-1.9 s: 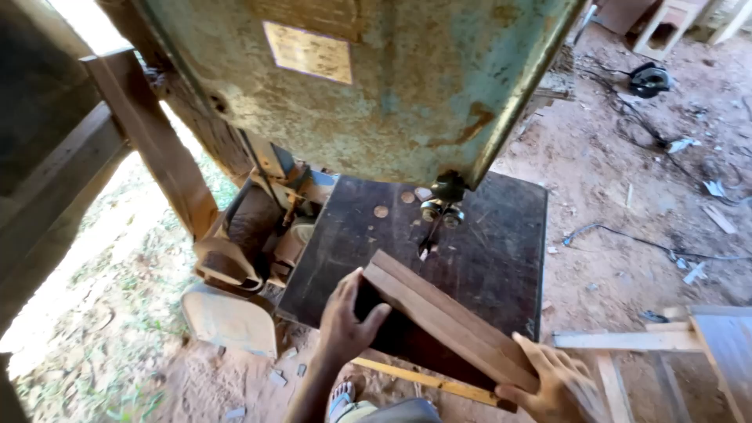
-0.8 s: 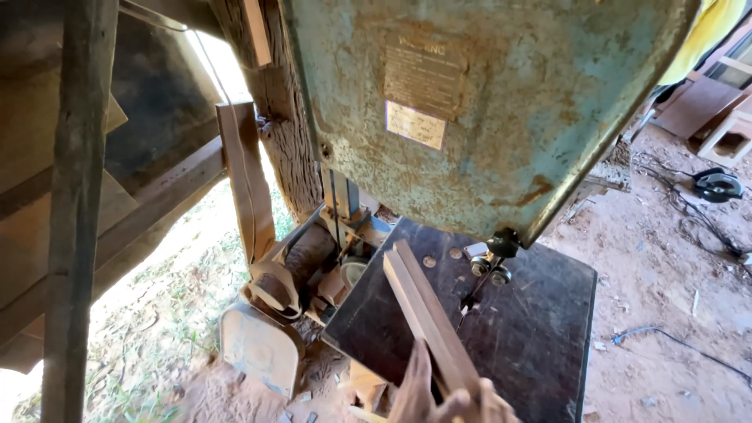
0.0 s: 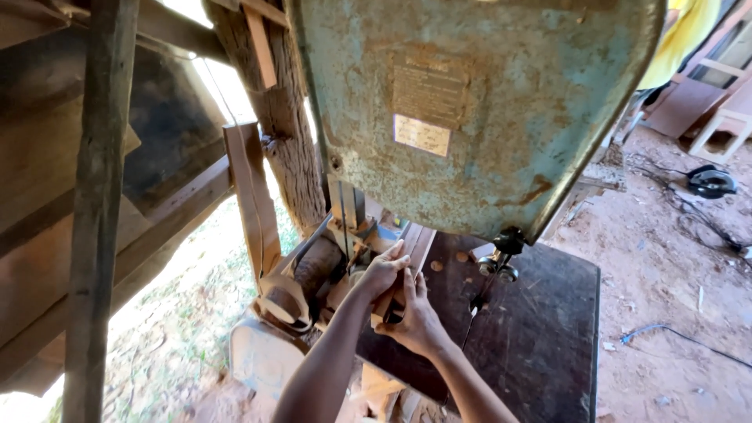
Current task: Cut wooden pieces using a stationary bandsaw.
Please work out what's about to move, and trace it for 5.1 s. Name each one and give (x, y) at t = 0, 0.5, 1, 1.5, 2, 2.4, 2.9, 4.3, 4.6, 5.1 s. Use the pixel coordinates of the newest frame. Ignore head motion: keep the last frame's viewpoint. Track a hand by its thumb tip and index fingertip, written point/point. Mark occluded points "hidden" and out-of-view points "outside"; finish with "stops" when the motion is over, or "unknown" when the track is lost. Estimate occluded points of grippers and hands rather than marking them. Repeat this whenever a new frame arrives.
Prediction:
wide brown wooden board: (399, 264) (387, 341) (504, 410) (562, 391) (554, 378) (558, 365) (557, 362) (568, 368) stops
left hand: (407, 259)/(403, 243) (384, 373)/(377, 348) outside/(465, 404) (526, 404)/(521, 370) (528, 392)/(527, 340) (539, 378)/(529, 326) (551, 361)/(533, 322) (548, 348)/(535, 324) stops
right hand: (374, 333)/(411, 268) (393, 422)/(394, 383) outside outside/(575, 393) (545, 401)/(569, 360) (536, 376)/(570, 347) (541, 371)/(568, 347) (551, 373)/(571, 353) stops

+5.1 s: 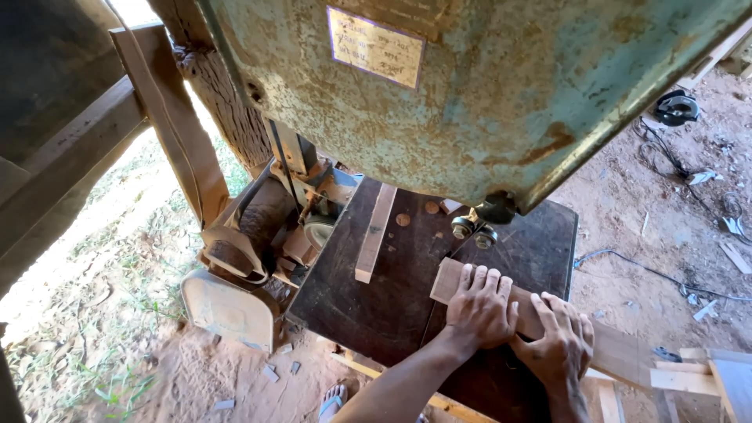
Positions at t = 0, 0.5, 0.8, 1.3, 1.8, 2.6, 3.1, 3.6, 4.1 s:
left hand: (513, 301)/(501, 278) (512, 300)/(501, 278) (515, 298)/(502, 276) (515, 296)/(502, 274) (517, 297)/(505, 275) (518, 294)/(507, 270) (520, 293)/(508, 272) (518, 293)/(508, 275) (518, 287)/(509, 270)
right hand: (512, 323)/(536, 299) (512, 322)/(537, 297) (514, 321)/(537, 297) (514, 322)/(538, 295) (520, 318)/(541, 297) (522, 313)/(544, 293) (523, 312)/(546, 293) (522, 313)/(547, 297) (525, 308)/(548, 293)

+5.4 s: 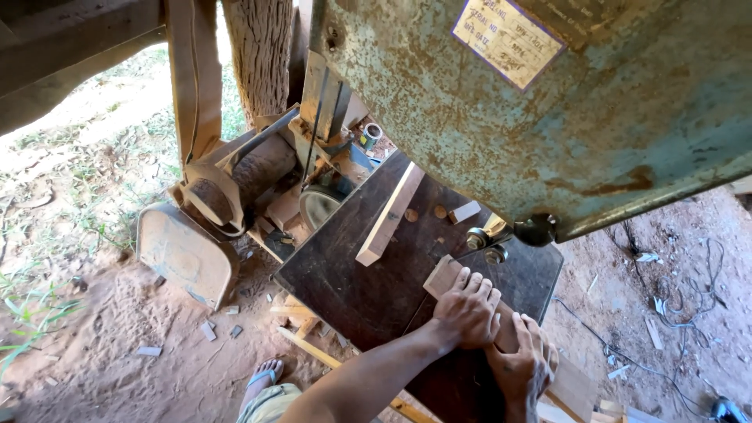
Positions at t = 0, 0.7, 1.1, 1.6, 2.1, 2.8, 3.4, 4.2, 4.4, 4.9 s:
wide brown wooden board: (511, 335) (509, 330) (510, 329) (511, 329) (511, 324) stops

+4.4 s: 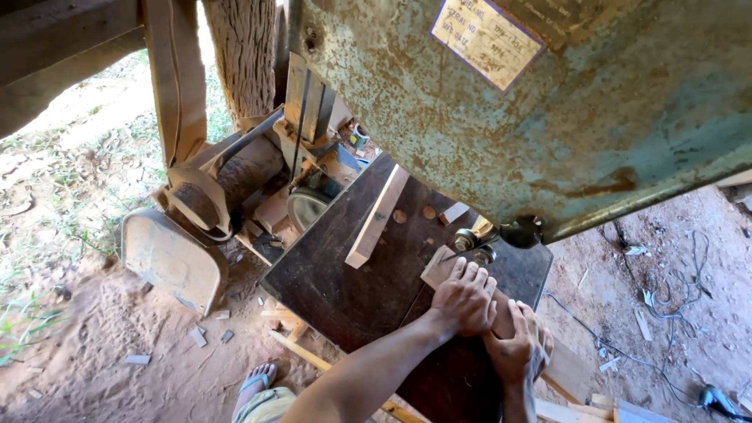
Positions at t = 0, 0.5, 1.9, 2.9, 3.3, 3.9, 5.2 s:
wide brown wooden board: (504, 318) (506, 318) (507, 317) (507, 317) (505, 314) (504, 311) outside
left hand: (493, 301)/(487, 279) (494, 300)/(489, 279) (495, 299)/(489, 277) (496, 296)/(490, 277) (494, 294)/(490, 276) (495, 291)/(490, 268) outside/(448, 404)
right hand: (485, 320)/(511, 305) (486, 320)/(514, 305) (486, 320)/(514, 303) (485, 319)/(513, 302) (485, 315)/(513, 300) (488, 309)/(513, 296) (493, 337)/(500, 311)

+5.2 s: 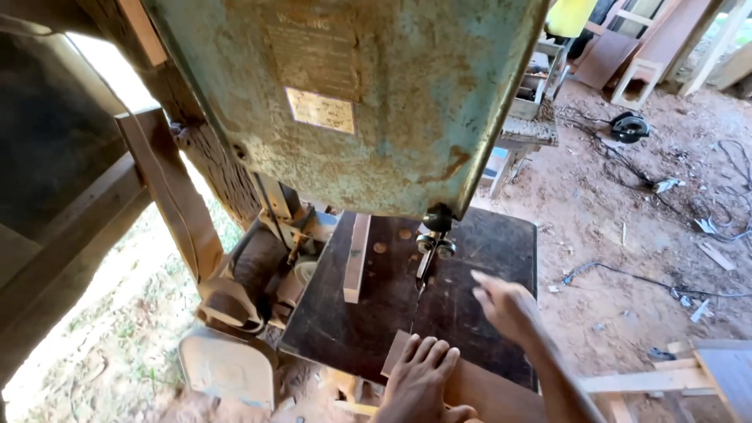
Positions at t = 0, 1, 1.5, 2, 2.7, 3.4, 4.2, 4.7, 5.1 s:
wide brown wooden board: (479, 390) (507, 352) (508, 358) (513, 328) (506, 305) (509, 305) (494, 307) stops
left hand: (471, 411)/(455, 351) (484, 421)/(454, 364) (510, 411)/(505, 380) (502, 321)/(481, 286) (492, 292)/(477, 274) (494, 290)/(480, 272) (488, 296)/(476, 279) stops
right hand: (480, 293)/(477, 272) (518, 368)/(535, 351) outside/(520, 373) (499, 348)/(511, 308) (496, 319)/(509, 284) (497, 321)/(515, 285) (488, 319)/(506, 288) stops

